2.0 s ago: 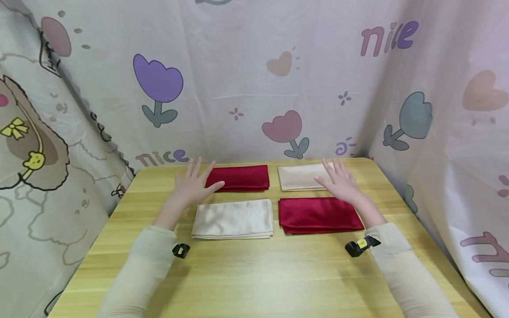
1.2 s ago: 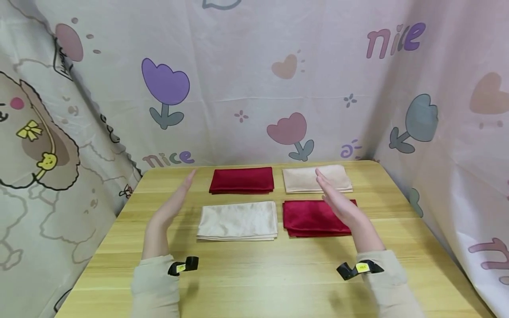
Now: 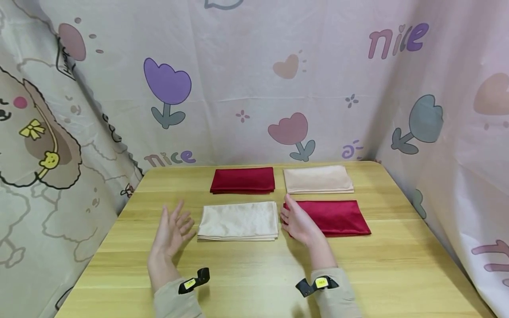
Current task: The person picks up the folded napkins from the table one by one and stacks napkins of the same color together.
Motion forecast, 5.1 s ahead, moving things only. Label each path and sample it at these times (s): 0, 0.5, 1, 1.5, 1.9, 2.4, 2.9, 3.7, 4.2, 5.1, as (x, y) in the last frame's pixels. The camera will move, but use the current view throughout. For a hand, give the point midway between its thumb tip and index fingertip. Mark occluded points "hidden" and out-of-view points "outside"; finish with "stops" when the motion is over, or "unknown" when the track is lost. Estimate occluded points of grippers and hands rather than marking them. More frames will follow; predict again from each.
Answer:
left hand: (166, 204) (167, 211) (171, 210) (174, 209) (180, 210) (184, 208) (200, 211) (208, 214) stops
right hand: (281, 198) (277, 203) (272, 205) (268, 201) (266, 201) (257, 203) (249, 210) (247, 217) (249, 219) (251, 215)

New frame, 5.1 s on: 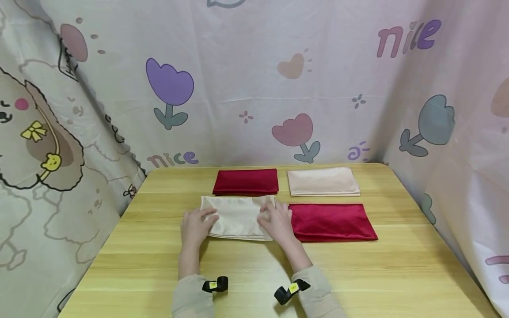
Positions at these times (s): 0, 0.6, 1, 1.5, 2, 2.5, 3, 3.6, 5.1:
folded cream napkin: (238, 217) (240, 215) (242, 214) (246, 214) (252, 212) (261, 210) (270, 207) (280, 199) (304, 180)
left hand: (211, 214) (213, 214) (215, 215) (217, 215) (223, 214) (232, 212) (241, 207) (251, 199) (274, 178)
right hand: (254, 218) (257, 215) (261, 215) (266, 215) (273, 213) (283, 211) (292, 208) (302, 201) (327, 181)

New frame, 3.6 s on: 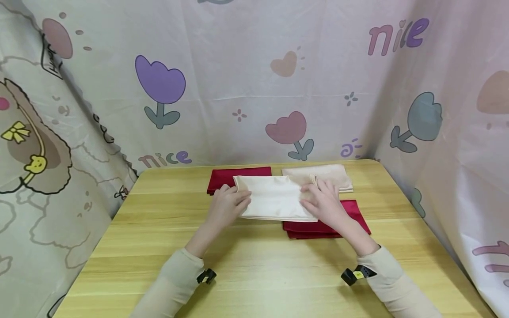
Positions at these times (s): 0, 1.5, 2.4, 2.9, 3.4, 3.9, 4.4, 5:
folded cream napkin: (275, 197) (299, 177) (311, 172) (314, 169) (316, 167) (317, 167) (317, 170) (315, 174)
left hand: (246, 198) (269, 177) (283, 173) (287, 168) (290, 166) (291, 168) (293, 172) (292, 177)
right hand: (297, 198) (321, 178) (332, 173) (336, 168) (338, 165) (338, 163) (337, 165) (334, 166)

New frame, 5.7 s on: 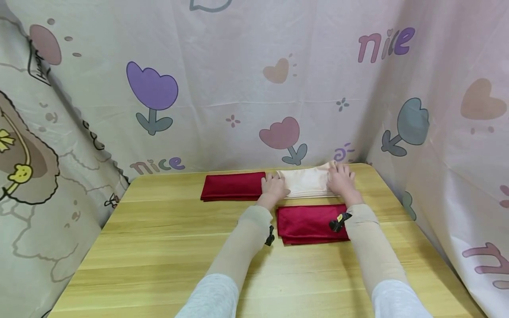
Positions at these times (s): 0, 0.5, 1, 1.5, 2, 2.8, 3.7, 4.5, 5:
right hand: (326, 175) (326, 177) (331, 177) (336, 176) (341, 175) (348, 178) (360, 197) (357, 207) (351, 209)

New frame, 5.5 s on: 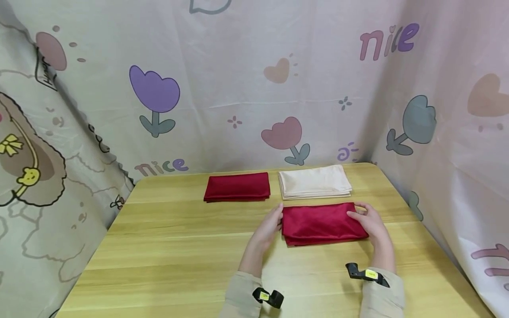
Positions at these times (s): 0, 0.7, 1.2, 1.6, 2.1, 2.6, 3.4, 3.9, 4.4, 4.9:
folded red napkin: (324, 223) (321, 222) (320, 221) (322, 222) (320, 224) (317, 224) (312, 221) (308, 218) (302, 216) (294, 213)
left hand: (277, 205) (275, 203) (274, 204) (278, 203) (300, 214) (295, 223) (289, 219) (285, 215) (278, 214) (269, 211)
right hand: (349, 209) (350, 210) (349, 210) (346, 210) (335, 214) (330, 219) (328, 217) (326, 214) (321, 211) (313, 210)

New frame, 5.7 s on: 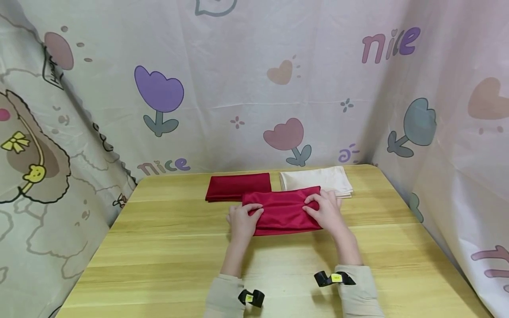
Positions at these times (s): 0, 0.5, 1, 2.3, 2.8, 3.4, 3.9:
folded red napkin: (282, 211) (276, 211) (269, 210) (255, 211) (250, 211) (248, 207) (246, 206)
left hand: (258, 209) (251, 208) (244, 208) (229, 210) (223, 208) (220, 205) (220, 204)
right hand: (301, 208) (294, 208) (287, 209) (272, 209) (268, 210) (265, 206) (264, 204)

